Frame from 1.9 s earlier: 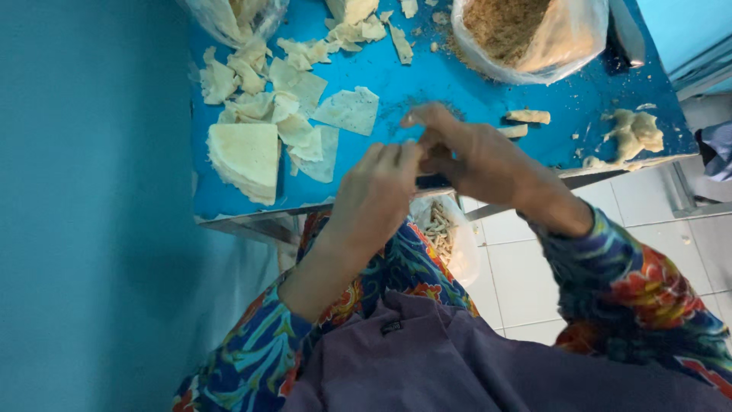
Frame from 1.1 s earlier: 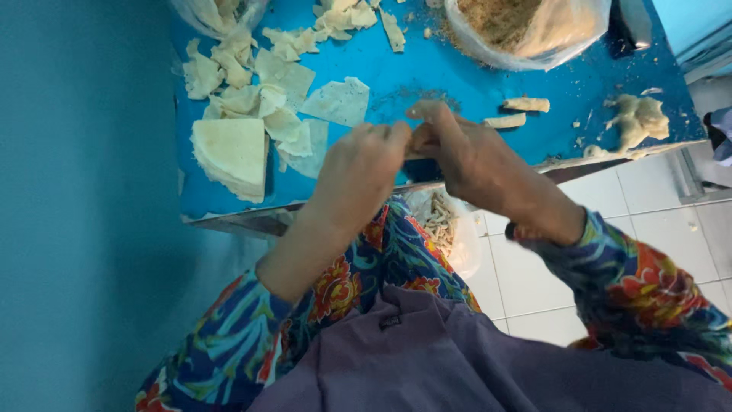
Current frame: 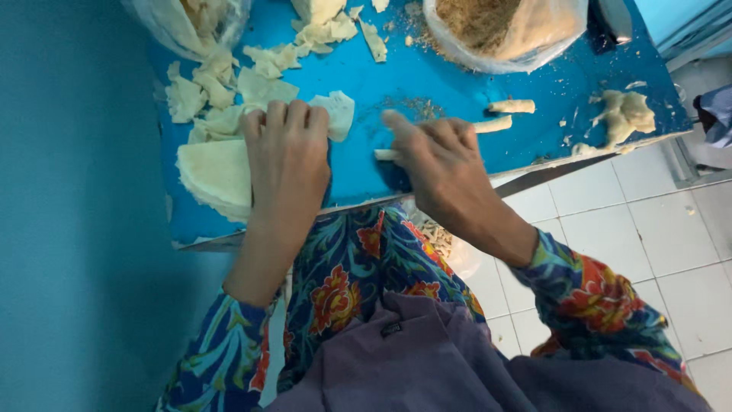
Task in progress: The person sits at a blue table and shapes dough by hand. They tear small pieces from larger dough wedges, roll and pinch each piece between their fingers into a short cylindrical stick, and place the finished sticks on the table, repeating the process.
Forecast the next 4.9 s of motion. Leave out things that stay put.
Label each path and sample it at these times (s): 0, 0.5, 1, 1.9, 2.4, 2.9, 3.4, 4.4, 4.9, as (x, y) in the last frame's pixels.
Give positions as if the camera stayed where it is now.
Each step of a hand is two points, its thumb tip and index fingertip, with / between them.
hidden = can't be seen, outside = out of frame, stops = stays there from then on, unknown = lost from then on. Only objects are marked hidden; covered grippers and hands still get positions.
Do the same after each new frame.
small rolled pastry stick: (391, 154) (518, 129) (523, 131) stops
speckled thin pastry wrapper: (333, 114) (374, 132) (406, 168) (397, 170) stops
torn pastry sheet: (221, 121) (221, 121) (221, 121) (221, 121) (221, 121) (221, 121) (221, 121) (221, 121) (314, 79)
left hand: (318, 126)/(318, 118) (352, 122)/(359, 121) (398, 158)/(403, 158) (389, 198)/(390, 176) (377, 209)/(376, 186) (373, 211)/(388, 185) (377, 207)/(391, 182) (388, 200)/(394, 184) (309, 110)/(276, 66)
right hand: (408, 159)/(397, 112) (521, 140)/(530, 93) (434, 154)/(443, 94) (615, 126)/(597, 101) (636, 160)/(605, 134) (481, 153)/(438, 138) (438, 152)/(396, 134) (282, 101)/(255, 68) (343, 47)/(310, 1)

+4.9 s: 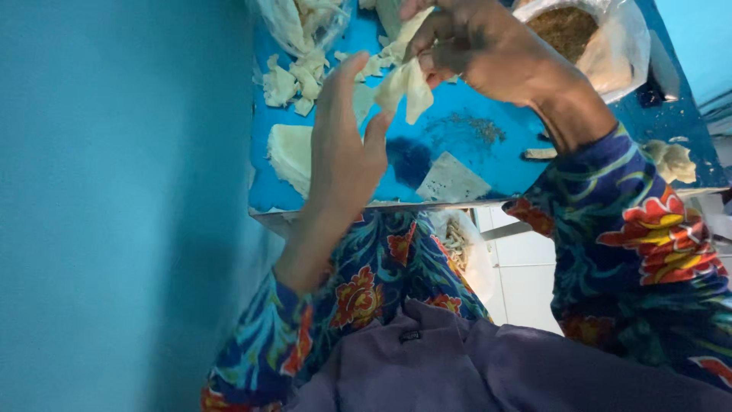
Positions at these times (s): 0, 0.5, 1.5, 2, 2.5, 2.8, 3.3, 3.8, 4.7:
torn pastry sheet: (406, 85) (444, 79) (350, 80) stops
ragged pastry sheet: hidden hidden (363, 160) (389, 105) (378, 90) (394, 98) (393, 100) (395, 82) (357, 95)
left hand: (387, 113)/(369, 70) (349, 64)/(355, 78) (355, 155)/(345, 136) (378, 94)/(370, 89) (367, 64)/(365, 60) (387, 90)/(382, 69) (378, 89)/(381, 84) (362, 56)/(378, 77) (324, 77)/(323, 68)
right hand: (422, 64)/(404, 21) (450, 52)/(425, 13) (374, 145)/(347, 76) (396, 90)/(378, 13) (407, 81)/(396, 8) (406, 76)/(395, 20) (406, 80)/(391, 34) (407, 75)/(392, 29) (441, 77)/(439, 26)

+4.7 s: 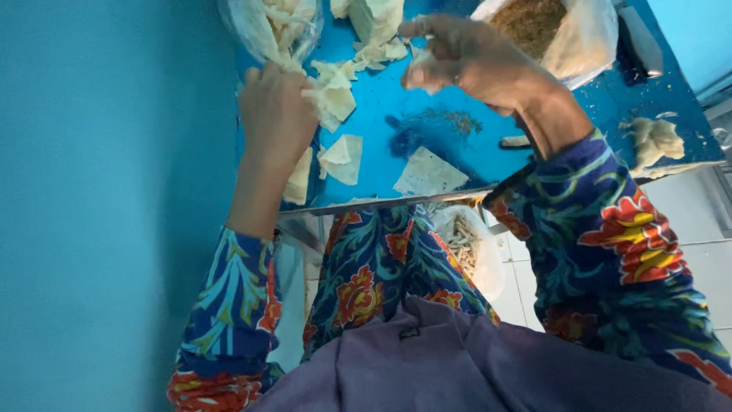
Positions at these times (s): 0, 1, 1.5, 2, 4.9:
small pastry scrap: hidden (411, 121) (399, 141) (368, 128) (425, 179)
left hand: (308, 86)/(307, 77) (400, 110)/(402, 115) (401, 131)/(397, 137) (371, 119)/(374, 116) (413, 173)/(409, 171)
right hand: (418, 76)/(412, 26) (421, 124)/(410, 48) (424, 97)/(414, 27) (354, 46)/(355, 37) (523, 49)/(527, 36)

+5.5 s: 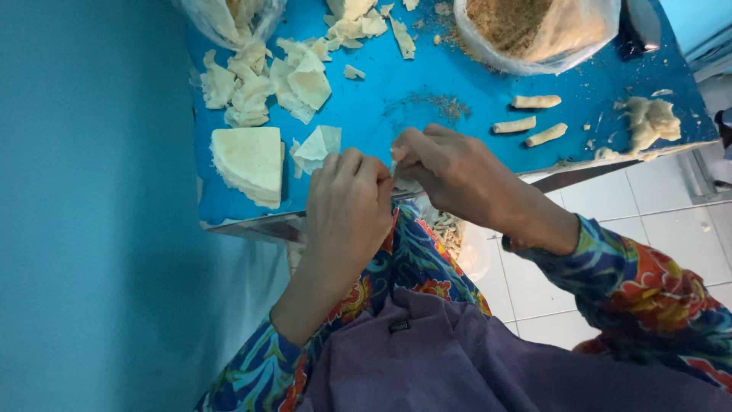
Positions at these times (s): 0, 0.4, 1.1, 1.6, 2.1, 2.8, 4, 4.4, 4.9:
speckled thin pastry wrapper: (405, 176) (405, 176) (417, 166) (410, 159) (410, 160) (410, 161) (412, 155) (403, 136) (541, 108)
thin triangular pastry wrapper: (319, 149) (319, 149) (319, 149) (319, 149) (319, 149) (319, 149) (319, 149) (344, 140) (374, 129)
left hand: (393, 180)/(382, 178) (394, 175)/(385, 173) (395, 189)/(405, 171) (399, 188)/(409, 173) (400, 178)/(403, 165) (403, 148)/(400, 148) (404, 189)/(394, 159) (336, 154)/(316, 122) (353, 129)/(360, 130)
right hand: (403, 175)/(402, 153) (448, 179)/(420, 145) (455, 170)/(436, 135) (429, 196)/(421, 146) (415, 167)/(405, 116) (415, 150)/(407, 102) (447, 186)/(428, 153) (429, 161)/(402, 107) (550, 118)/(552, 76)

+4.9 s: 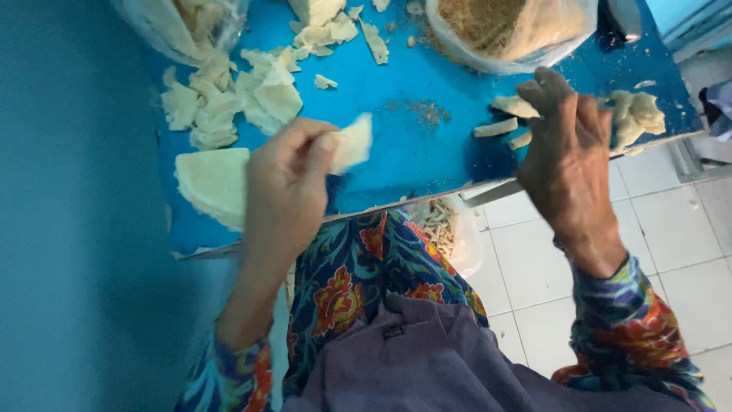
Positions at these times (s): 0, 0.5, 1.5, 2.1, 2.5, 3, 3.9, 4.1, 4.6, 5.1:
thin triangular pastry wrapper: (349, 143) (414, 170) (404, 171) (405, 173) (395, 176) stops
left hand: (329, 141)/(337, 140) (391, 160)/(397, 153) (389, 167)/(406, 158) (376, 186)/(382, 161) (384, 201)/(373, 184) (367, 211)/(362, 195) (369, 213)/(384, 189) (372, 210)/(387, 187) (371, 215)/(385, 190) (360, 211)/(373, 195)
right hand: (532, 117)/(532, 75) (433, 160)/(438, 98) (436, 167)/(433, 99) (436, 144)/(433, 85) (651, 147)/(626, 126) (609, 192)/(585, 157) (421, 168)/(374, 151) (439, 150)/(418, 135) (569, 151)/(584, 108) (561, 191)/(588, 153)

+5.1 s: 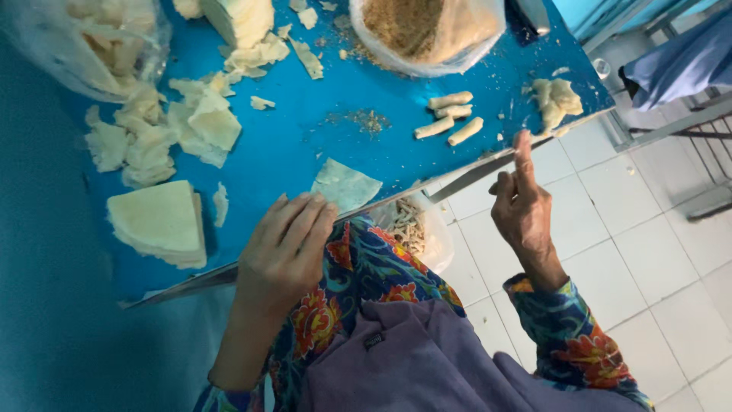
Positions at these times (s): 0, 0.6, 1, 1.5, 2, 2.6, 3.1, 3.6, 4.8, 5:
thin triangular pastry wrapper: (344, 187) (344, 187) (344, 187) (344, 187) (344, 187) (344, 187) (344, 187) (345, 185) (338, 178) (333, 171)
left hand: (320, 225)/(331, 207) (326, 224)/(333, 205) (328, 222)/(334, 202) (336, 225)/(342, 205) (341, 224)/(339, 205) (329, 204)/(311, 201) (327, 198)/(315, 201) (335, 199)/(330, 191) (336, 182)/(337, 178) (346, 194)/(344, 186)
right hand: (509, 177)/(526, 139) (480, 216)/(480, 201) (478, 86)/(464, 62) (414, 2)/outside (405, 26)/outside (348, 172)/(347, 145) (375, 182)/(367, 170) (389, 172)/(372, 153) (349, 182)/(323, 140) (356, 187)/(333, 142)

